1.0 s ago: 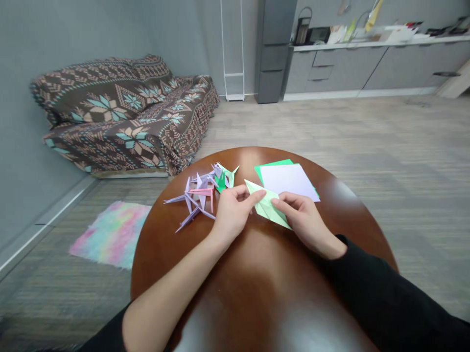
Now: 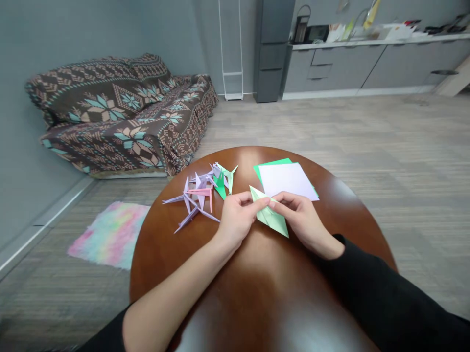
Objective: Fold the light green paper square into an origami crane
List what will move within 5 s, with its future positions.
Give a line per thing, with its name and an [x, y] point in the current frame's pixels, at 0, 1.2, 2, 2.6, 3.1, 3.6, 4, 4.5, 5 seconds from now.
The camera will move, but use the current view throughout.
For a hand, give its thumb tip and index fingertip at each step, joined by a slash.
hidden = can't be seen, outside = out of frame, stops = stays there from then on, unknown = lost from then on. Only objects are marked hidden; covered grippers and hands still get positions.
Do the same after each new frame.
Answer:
light green folded origami paper: [269, 212] [269, 202] [273, 204] [270, 202] [271, 205] [270, 208] [268, 196] [274, 192] [272, 198]
left hand: [272, 197]/[266, 207] [272, 197]/[270, 196] [265, 189]/[263, 200] [257, 182]/[260, 186] [264, 190]/[261, 195] [260, 189]/[257, 197] [256, 184]/[252, 189] [282, 212]/[278, 217] [283, 210]/[278, 216]
right hand: [268, 202]/[270, 210] [268, 203]/[268, 211] [267, 208]/[266, 210] [266, 208]/[264, 209] [269, 199]/[269, 212] [267, 202]/[267, 213] [270, 203]/[271, 204] [282, 192]/[288, 187] [274, 200]/[277, 203]

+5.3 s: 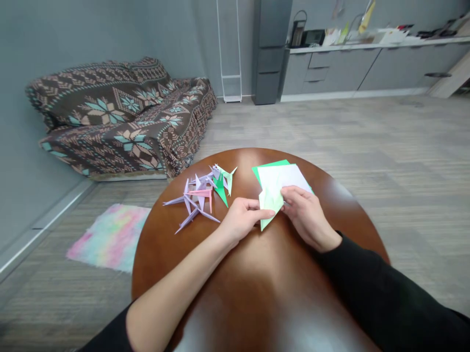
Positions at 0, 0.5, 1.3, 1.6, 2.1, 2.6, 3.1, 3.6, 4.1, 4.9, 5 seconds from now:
light green folded origami paper: [270, 201] [275, 205] [273, 201] [272, 200] [269, 206] [273, 208] [274, 209] [267, 200] [267, 201] [258, 190] [259, 191]
left hand: [281, 214]/[274, 217] [285, 220]/[275, 225] [280, 211]/[272, 221] [276, 203]/[270, 209] [275, 205]/[270, 205] [276, 206]/[272, 212] [279, 207]/[275, 214] [270, 197]/[266, 201] [275, 203]/[272, 205] [259, 190]/[261, 185] [258, 189]/[255, 181]
right hand: [281, 189]/[283, 196] [271, 202]/[271, 201] [270, 204]/[268, 201] [269, 203]/[266, 201] [271, 203]/[269, 200] [274, 198]/[276, 199] [272, 199]/[274, 201] [270, 198]/[271, 203] [274, 195]/[273, 204] [272, 203]/[270, 198] [272, 203]/[278, 193]

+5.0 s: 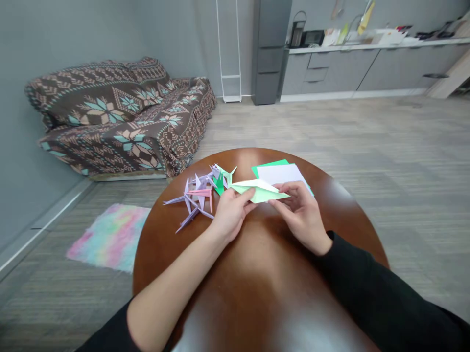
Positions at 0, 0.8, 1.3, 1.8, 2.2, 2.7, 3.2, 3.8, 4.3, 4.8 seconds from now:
light green folded origami paper: [258, 191] [264, 187] [264, 189] [265, 188] [265, 189] [265, 188] [261, 186] [251, 182] [271, 204] [261, 204]
left hand: [257, 189]/[254, 180] [267, 194]/[268, 193] [267, 192]/[263, 195] [265, 192]/[263, 191] [265, 191]/[263, 190] [268, 194]/[263, 189] [268, 194]/[263, 187] [261, 187]/[258, 185] [282, 208]/[292, 202] [256, 207]/[255, 206]
right hand: [271, 202]/[277, 192] [276, 197]/[274, 198] [274, 198]/[280, 203] [273, 200]/[280, 204] [272, 200]/[279, 202] [275, 197]/[278, 197] [276, 196]/[278, 195] [281, 191]/[278, 186] [288, 185]/[292, 190] [287, 187]/[295, 187]

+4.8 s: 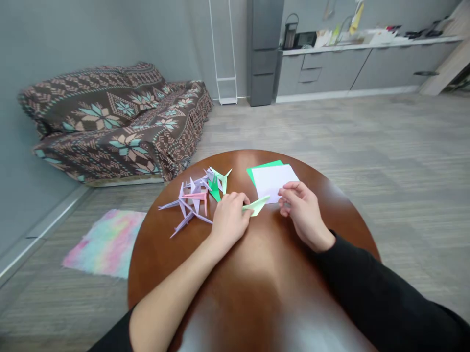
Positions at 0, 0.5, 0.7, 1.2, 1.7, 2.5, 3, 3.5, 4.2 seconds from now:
light green folded origami paper: [255, 206] [259, 202] [258, 203] [262, 196] [265, 208] [259, 210] [260, 212] [261, 216] [262, 216]
left hand: [250, 209]/[250, 208] [267, 204]/[260, 205] [264, 199]/[260, 199] [270, 203]/[275, 191] [262, 197]/[261, 206] [254, 194]/[252, 202] [250, 189]/[250, 192] [253, 193]/[252, 196] [255, 192]/[254, 205]
right hand: [279, 189]/[287, 188] [264, 200]/[266, 201] [264, 199]/[267, 201] [262, 209]/[261, 206] [264, 199]/[261, 209] [260, 205]/[258, 213] stops

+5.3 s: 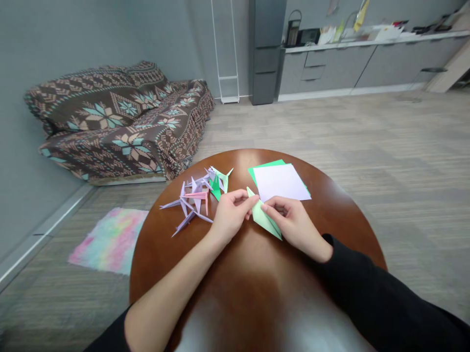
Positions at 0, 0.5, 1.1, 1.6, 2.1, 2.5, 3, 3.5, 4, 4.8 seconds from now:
light green folded origami paper: [264, 215] [263, 217] [262, 210] [266, 217] [268, 227] [270, 228] [270, 227] [271, 223] [265, 215] [262, 212]
left hand: [263, 196]/[256, 207] [261, 197]/[251, 212] [260, 200]/[252, 200] [263, 199]/[258, 199] [268, 204]/[262, 205] [268, 206]/[264, 208] [261, 200]/[260, 205] [268, 202]/[261, 204] [265, 200]/[259, 206] [263, 198]/[258, 203]
right hand: [261, 206]/[260, 216] [260, 207]/[260, 217] [263, 202]/[266, 203] [265, 203]/[264, 208] [262, 208]/[264, 212] [262, 209]/[268, 215] [260, 209]/[265, 215] [261, 205]/[265, 206] [260, 205]/[260, 213] [262, 205]/[261, 213]

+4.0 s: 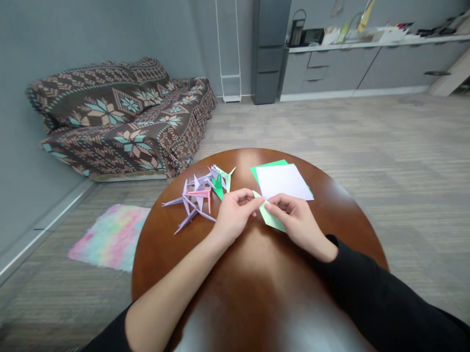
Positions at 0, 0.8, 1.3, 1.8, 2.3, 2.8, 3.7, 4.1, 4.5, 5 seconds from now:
light green folded origami paper: [269, 214] [266, 211] [267, 217] [267, 215] [268, 215] [263, 210] [265, 194] [265, 196] [248, 195] [273, 192]
left hand: [270, 199]/[264, 205] [268, 197]/[262, 202] [271, 202]/[265, 209] [270, 203]/[264, 210] [271, 204]/[266, 211] [266, 197]/[260, 200] [269, 198]/[264, 205] [270, 199]/[263, 210] [251, 186]/[250, 188] [269, 197]/[264, 191]
right hand: [265, 205]/[264, 212] [267, 204]/[265, 212] [268, 204]/[269, 211] [267, 205]/[269, 213] [270, 209]/[271, 214] [269, 204]/[269, 209] [267, 205]/[271, 213] [269, 211]/[265, 215] [277, 197]/[274, 198] [277, 198]/[288, 185]

